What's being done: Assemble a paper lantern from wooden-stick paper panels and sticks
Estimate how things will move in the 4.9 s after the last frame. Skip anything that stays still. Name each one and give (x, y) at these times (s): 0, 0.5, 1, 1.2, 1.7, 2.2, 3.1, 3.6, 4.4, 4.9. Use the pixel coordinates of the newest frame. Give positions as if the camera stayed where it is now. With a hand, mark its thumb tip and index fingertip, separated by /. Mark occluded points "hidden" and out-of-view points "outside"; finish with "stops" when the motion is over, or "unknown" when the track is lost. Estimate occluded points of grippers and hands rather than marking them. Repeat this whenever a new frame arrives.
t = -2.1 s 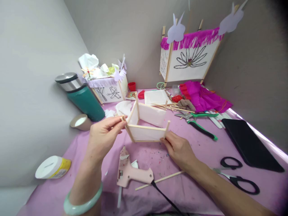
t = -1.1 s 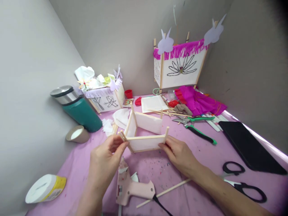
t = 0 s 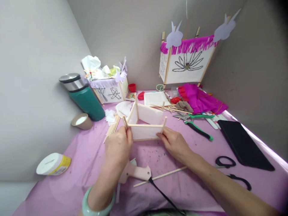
three-panel paper lantern frame: (144, 122) (144, 122) (144, 123) (142, 121) (146, 117) (145, 115) stops
left hand: (128, 129)/(126, 133) (130, 131)/(128, 136) (130, 129)/(129, 134) (128, 123)/(128, 129) (131, 111)/(134, 114) (131, 112)/(133, 114) (130, 109)/(134, 109) stops
right hand: (159, 134)/(160, 139) (160, 136)/(161, 137) (164, 125)/(159, 122) (165, 126)/(161, 127) (168, 130)/(167, 131) (161, 132)/(161, 131) (154, 99)/(155, 101) (153, 98)/(155, 102) (167, 98)/(165, 98) unknown

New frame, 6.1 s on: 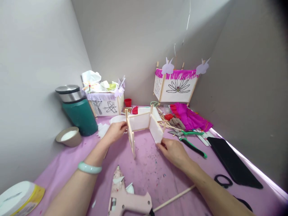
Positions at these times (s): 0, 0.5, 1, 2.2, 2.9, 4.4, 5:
left hand: (127, 127)/(130, 128) (127, 129)/(129, 130) (128, 131)/(130, 131) (125, 134)/(126, 135) (126, 132)/(128, 135) (127, 132)/(130, 131) (126, 133)/(129, 134)

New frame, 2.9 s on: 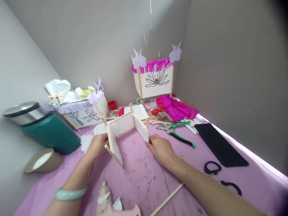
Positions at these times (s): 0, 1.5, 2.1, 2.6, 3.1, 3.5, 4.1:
three-panel paper lantern frame: (126, 130) (132, 128) (132, 129) (129, 130) stops
left hand: (110, 140)/(113, 142) (112, 140)/(116, 137) (111, 141)/(115, 141) (112, 139)/(115, 140) (110, 138)/(115, 137) (110, 140)/(115, 136) (107, 139)/(111, 139)

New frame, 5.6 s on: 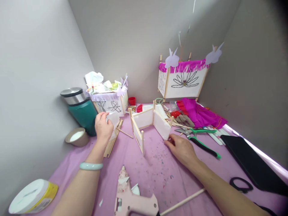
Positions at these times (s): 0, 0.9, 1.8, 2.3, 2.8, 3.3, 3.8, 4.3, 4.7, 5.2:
white tissue paper scrap: (112, 119) (118, 122) (109, 130) stops
wooden stick: hidden hidden (107, 143) (96, 147) (154, 186) (208, 145) (157, 136) (158, 133) (152, 130) (144, 141)
wooden stick: hidden hidden (108, 144) (99, 149) (166, 183) (210, 139) (159, 134) (161, 130) (155, 128) (152, 127)
left hand: (109, 119)/(109, 113) (117, 125)/(118, 126) (111, 138)/(107, 141) (84, 164)/(84, 169) outside (141, 185)/(145, 174) (124, 130)/(126, 125) (130, 121)/(132, 115) (132, 119)/(135, 116) (148, 124)/(149, 123)
right hand: (166, 141)/(168, 142) (168, 140)/(169, 143) (168, 143)/(169, 142) (170, 143)/(169, 139) outside/(166, 200) (198, 158)/(190, 154) (154, 144)/(157, 149) (152, 141)/(151, 144) (148, 146)/(146, 146) (148, 147)/(145, 149)

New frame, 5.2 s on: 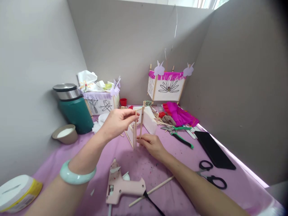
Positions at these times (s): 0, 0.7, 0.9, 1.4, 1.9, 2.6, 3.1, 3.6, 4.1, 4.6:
three-panel paper lantern frame: (140, 124) (140, 124) (140, 124) (140, 124) (140, 124) (138, 122) (139, 123) (141, 119) (142, 115) (135, 112)
wooden stick: (135, 131) (136, 130) (136, 130) (138, 128) (114, 128) (119, 128) (122, 123) (120, 118) (122, 113) hidden
wooden stick: (142, 123) (163, 122) (162, 122) (162, 114) (164, 129) (173, 133) stops
left hand: (139, 117)/(140, 117) (138, 117)/(138, 119) (138, 117)/(138, 118) (138, 113)/(138, 116) (110, 107)/(107, 112) (126, 114)/(125, 113) (128, 110)/(125, 113) (130, 101)/(126, 104) (132, 99)/(128, 101) unknown
right hand: (138, 140)/(135, 142) (158, 134)/(158, 139) (157, 133)/(157, 139) (161, 130)/(161, 131) (166, 137)/(167, 135) (154, 135)/(154, 135) (154, 128)/(154, 131) (151, 125)/(151, 129) (152, 121)/(152, 124) (149, 116)/(148, 116)

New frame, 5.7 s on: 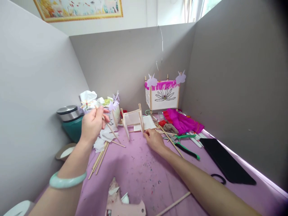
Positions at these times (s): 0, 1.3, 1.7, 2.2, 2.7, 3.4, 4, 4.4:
white tissue paper scrap: (106, 137) (106, 137) (106, 137) (106, 137) (106, 137) (106, 137) (108, 132) (96, 146)
wooden stick: (109, 127) (132, 141) (130, 143) (146, 140) (139, 135) (143, 140) (141, 146) (141, 146)
thin wooden stick: (118, 144) (118, 144) (118, 144) (118, 144) (118, 144) (120, 146) (93, 136) (74, 136)
left hand: (104, 108)/(109, 113) (115, 134)/(117, 137) (124, 140)/(127, 139) (116, 143)/(115, 148) (111, 143)/(114, 144) (112, 145)/(118, 142) (97, 133)/(99, 130) (76, 132)/(76, 128)
right hand: (144, 134)/(144, 136) (146, 144)/(144, 146) (144, 152)/(144, 153) (150, 148)/(146, 143) (150, 151)/(143, 145) (150, 150)/(145, 145) (148, 153)/(145, 150) (147, 153)/(145, 152)

